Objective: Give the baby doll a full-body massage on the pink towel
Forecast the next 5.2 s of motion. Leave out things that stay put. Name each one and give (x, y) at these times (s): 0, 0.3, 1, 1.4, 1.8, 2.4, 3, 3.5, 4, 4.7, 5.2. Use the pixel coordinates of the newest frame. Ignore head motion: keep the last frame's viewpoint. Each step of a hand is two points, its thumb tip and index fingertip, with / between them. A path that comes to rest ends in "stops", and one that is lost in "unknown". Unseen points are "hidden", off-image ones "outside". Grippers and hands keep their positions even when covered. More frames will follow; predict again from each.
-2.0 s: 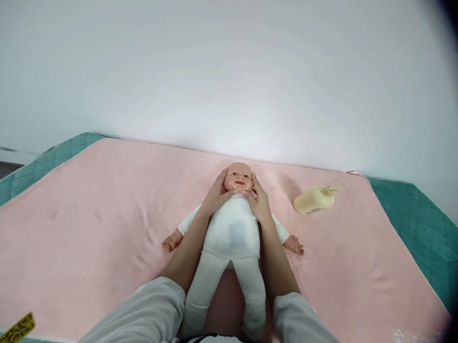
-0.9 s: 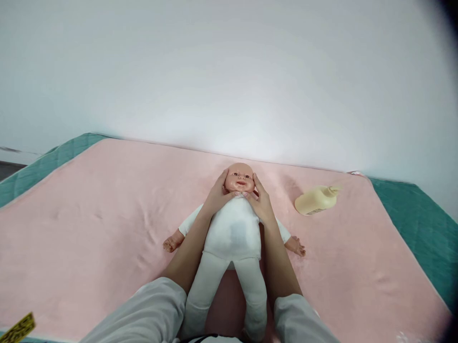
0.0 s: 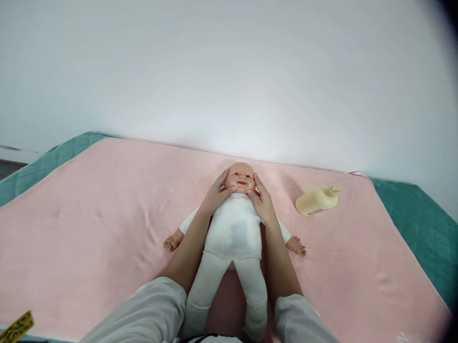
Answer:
left hand: (236, 187)/(228, 169) (232, 183)/(227, 170) (238, 190)/(227, 170) (240, 191)/(227, 170) (238, 191)/(227, 170) (237, 188)/(227, 170) (226, 183)/(224, 172) (190, 246)/(200, 234) (192, 242)/(204, 238) (191, 234)/(195, 229) (178, 221)/(181, 219)
right hand: (248, 189)/(255, 172) (252, 188)/(255, 172) (244, 193)/(255, 172) (244, 191)/(255, 172) (246, 189)/(255, 172) (250, 189)/(256, 172) (255, 195)/(259, 178) (280, 257)/(272, 240) unknown

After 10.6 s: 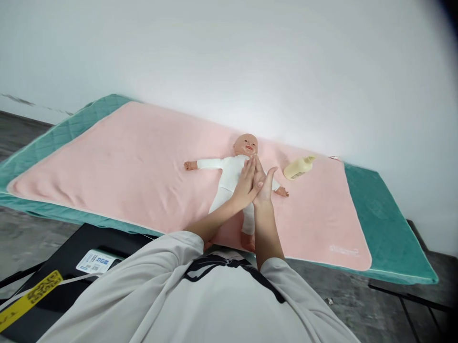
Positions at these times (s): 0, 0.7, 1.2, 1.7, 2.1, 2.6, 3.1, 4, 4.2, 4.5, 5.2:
left hand: (263, 183)/(256, 159) (245, 166)/(250, 159) (231, 173)/(236, 168) (233, 174)/(237, 168) (242, 186)/(250, 180) (247, 177)/(250, 167) (233, 167)/(234, 158) (230, 169)/(233, 160) (231, 169)/(233, 161) (230, 170)/(232, 161) (242, 184)/(249, 177)
right hand: (271, 163)/(251, 153) (285, 171)/(261, 157) (238, 193)/(231, 179) (244, 175)/(247, 164) (253, 178)/(255, 169) (254, 179)/(255, 171) (255, 178)/(255, 171) (236, 184)/(235, 170) (238, 176)/(241, 164) (247, 174)/(253, 165) (253, 175)/(255, 167)

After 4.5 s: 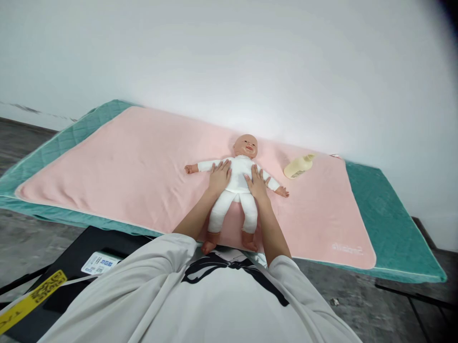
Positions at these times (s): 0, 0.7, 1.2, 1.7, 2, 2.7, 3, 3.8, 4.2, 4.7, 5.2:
left hand: (230, 170)/(232, 161) (242, 184)/(249, 177) (242, 172)/(243, 161) (233, 167)/(231, 158) (233, 166)/(231, 158) (233, 167)/(232, 158) (234, 167)/(232, 158) (246, 189)/(251, 184) (240, 172)/(244, 163) (230, 168)/(232, 159) (230, 168)/(231, 159)
right hand: (247, 174)/(252, 165) (253, 175)/(254, 167) (253, 175)/(254, 167) (251, 178)/(254, 168) (242, 192)/(236, 181) (244, 175)/(247, 164) (252, 174)/(254, 167) (254, 175)/(255, 167) (254, 175)/(254, 167) (253, 179)/(250, 170) (241, 190)/(235, 183)

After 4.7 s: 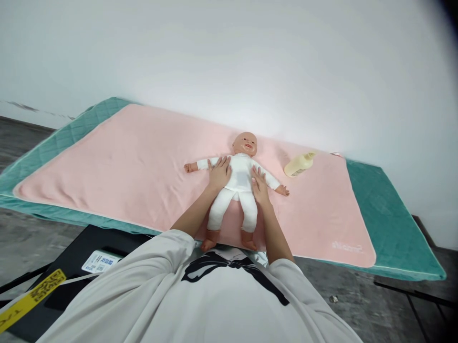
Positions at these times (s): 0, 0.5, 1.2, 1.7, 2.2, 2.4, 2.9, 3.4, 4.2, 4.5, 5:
left hand: (229, 167)/(231, 157) (229, 166)/(231, 157) (230, 167)/(231, 158) (221, 174)/(224, 168) (206, 173)/(212, 175) (206, 171)/(210, 176) (199, 166)/(202, 168) (192, 161)/(196, 163) (202, 150)/(198, 148) (190, 149)/(195, 152) (215, 158)/(212, 153)
right hand: (253, 177)/(250, 168) (241, 188)/(235, 181) (245, 173)/(248, 163) (259, 184)/(258, 177) (264, 189)/(264, 186) (264, 189)/(266, 188) (272, 192)/(268, 187) (274, 190)/(271, 185) (288, 175)/(288, 170) (295, 180)/(291, 175) (281, 175)/(284, 167)

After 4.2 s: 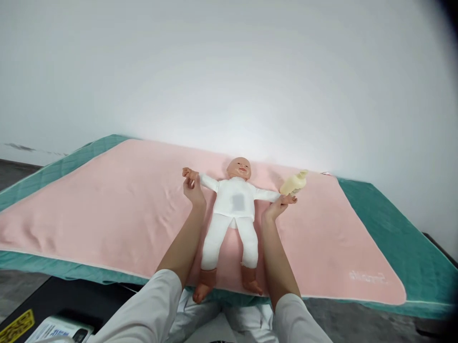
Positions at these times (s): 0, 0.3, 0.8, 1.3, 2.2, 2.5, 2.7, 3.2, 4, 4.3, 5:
left hand: (197, 177)/(193, 175) (184, 176)/(190, 179) (210, 183)/(206, 179) (235, 210)/(238, 198) (186, 178)/(189, 180) (183, 182)/(186, 185) (185, 181)/(188, 185) (206, 182)/(201, 177) (232, 202)/(236, 199) (233, 201)/(236, 197) (190, 181)/(191, 181)
right hand: (286, 196)/(285, 191) (294, 201)/(289, 197) (278, 196)/(280, 188) (245, 210)/(248, 201) (289, 198)/(289, 196) (291, 203)/(285, 201) (289, 203)/(285, 201) (281, 196)/(285, 192) (246, 207)/(244, 201) (248, 206)/(248, 200) (286, 198)/(289, 199)

